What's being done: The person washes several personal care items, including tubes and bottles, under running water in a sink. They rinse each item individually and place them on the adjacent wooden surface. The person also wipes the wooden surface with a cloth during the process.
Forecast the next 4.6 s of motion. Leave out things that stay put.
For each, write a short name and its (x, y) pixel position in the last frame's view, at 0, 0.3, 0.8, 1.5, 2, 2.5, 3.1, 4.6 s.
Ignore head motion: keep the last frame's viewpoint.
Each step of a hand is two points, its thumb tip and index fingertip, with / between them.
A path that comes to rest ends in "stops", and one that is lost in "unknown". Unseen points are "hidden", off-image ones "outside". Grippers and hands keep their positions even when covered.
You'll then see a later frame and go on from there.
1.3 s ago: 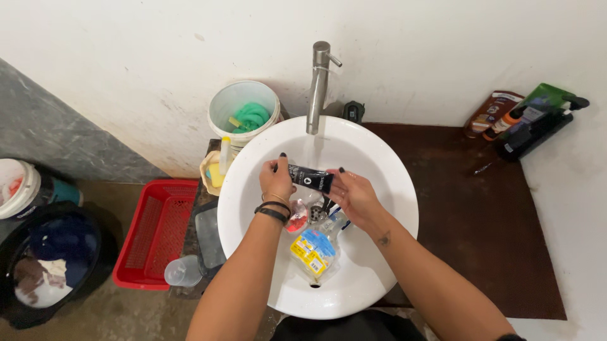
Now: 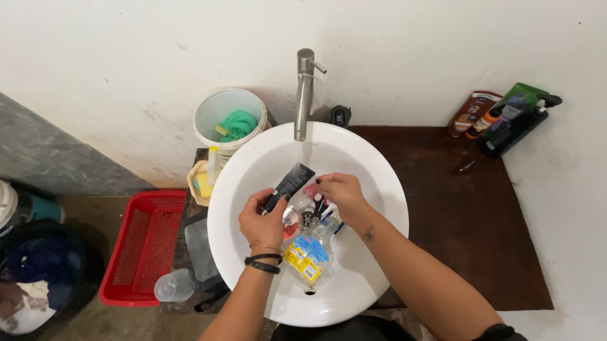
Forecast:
small black tube: (288, 187) (285, 185) (298, 185) (316, 185) (297, 190) (306, 201) (319, 211) (452, 124)
left hand: (284, 197)/(272, 190) (285, 196)/(271, 190) (274, 199)/(268, 194) (291, 162)/(300, 163) (274, 166)/(279, 164) (289, 132)/(289, 128) (319, 102)/(316, 86) (446, 136)/(446, 117)
right hand: (322, 179)/(316, 181) (321, 176)/(311, 181) (310, 172)/(307, 174) (330, 172)/(324, 169) (295, 166)/(287, 168) (308, 189)/(306, 184) (332, 201)/(330, 192) (482, 162)/(498, 172)

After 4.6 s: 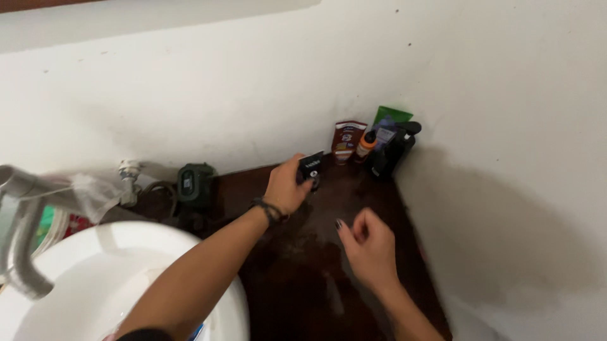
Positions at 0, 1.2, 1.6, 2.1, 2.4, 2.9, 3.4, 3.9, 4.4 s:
small black tube: (310, 170) (306, 154) stops
left hand: (312, 181)/(307, 160) (356, 180)/(357, 181) outside/(356, 311) outside outside outside outside unknown
right hand: (340, 224)/(358, 236) (410, 251)/(420, 263) outside/(436, 320) outside outside outside unknown

